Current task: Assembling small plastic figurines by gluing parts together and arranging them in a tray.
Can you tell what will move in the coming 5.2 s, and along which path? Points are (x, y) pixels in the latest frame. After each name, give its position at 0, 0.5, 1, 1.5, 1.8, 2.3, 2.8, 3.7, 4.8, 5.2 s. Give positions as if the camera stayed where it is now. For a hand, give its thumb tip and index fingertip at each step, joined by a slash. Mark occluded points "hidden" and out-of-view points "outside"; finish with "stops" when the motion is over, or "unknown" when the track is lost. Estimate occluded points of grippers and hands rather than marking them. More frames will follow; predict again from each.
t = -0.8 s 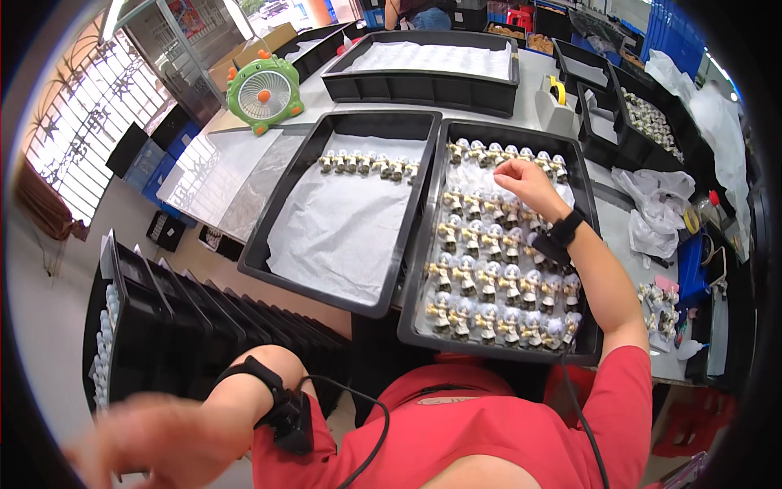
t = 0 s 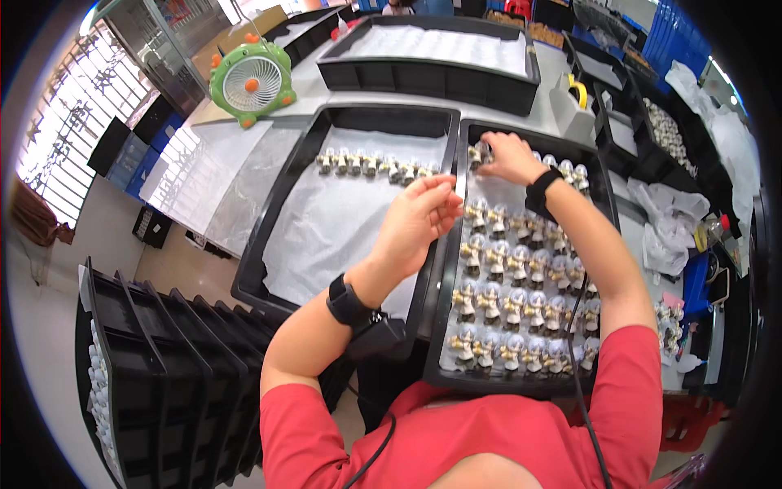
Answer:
white-haired plastic figurine: (478, 154) (475, 158) (484, 193) (483, 197) (482, 197) (482, 201) (490, 204) (487, 199) (364, 149) (315, 201)
left hand: (445, 185)/(452, 180) (454, 191)/(459, 183) (469, 186)/(473, 174) (468, 193)/(468, 179) (467, 190)/(467, 184) (479, 200)/(464, 178) (465, 190)/(484, 187) (463, 185)/(484, 182) (373, 157)/(369, 144) (308, 201)/(304, 197)
right hand: (482, 169)/(486, 142) (482, 182)/(479, 139) (490, 228)/(485, 167) (488, 235)/(480, 174) (488, 236)/(480, 174) (491, 234)/(485, 170) (489, 238)/(499, 161) (487, 239)/(491, 159) (498, 213)/(491, 169) (498, 208)/(490, 180)

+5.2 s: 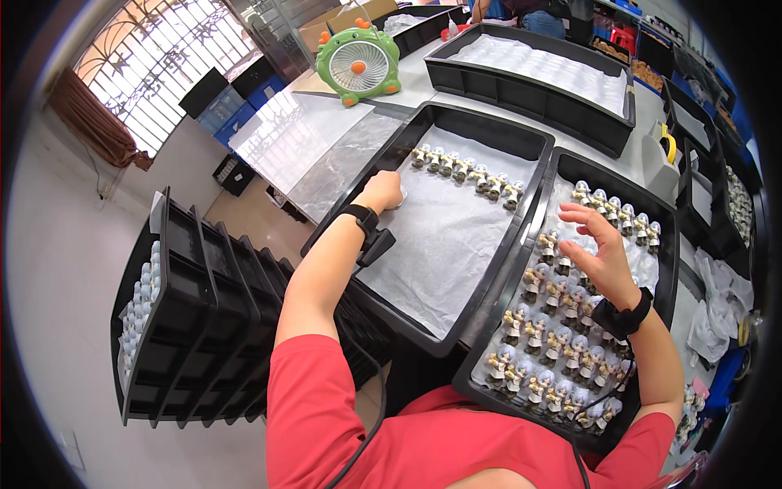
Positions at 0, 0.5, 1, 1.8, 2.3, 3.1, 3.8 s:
white-haired plastic figurine: (402, 194) hidden hidden (389, 205) stops
white-haired plastic figurine: (580, 193) (580, 193) (580, 193) (578, 191) (568, 240) (562, 246) (561, 245)
left hand: (395, 192)/(392, 187) (391, 196)/(387, 190) (391, 199)/(386, 186) (550, 264)/(563, 243) (559, 232)/(568, 215) (552, 230)/(561, 223) (565, 252)/(558, 216)
right hand: (566, 245)/(565, 216) (563, 247)/(561, 226) (599, 209)/(600, 197) (583, 201)/(581, 180) (571, 257)/(570, 211) (554, 281)/(566, 220) (559, 277)/(576, 223)

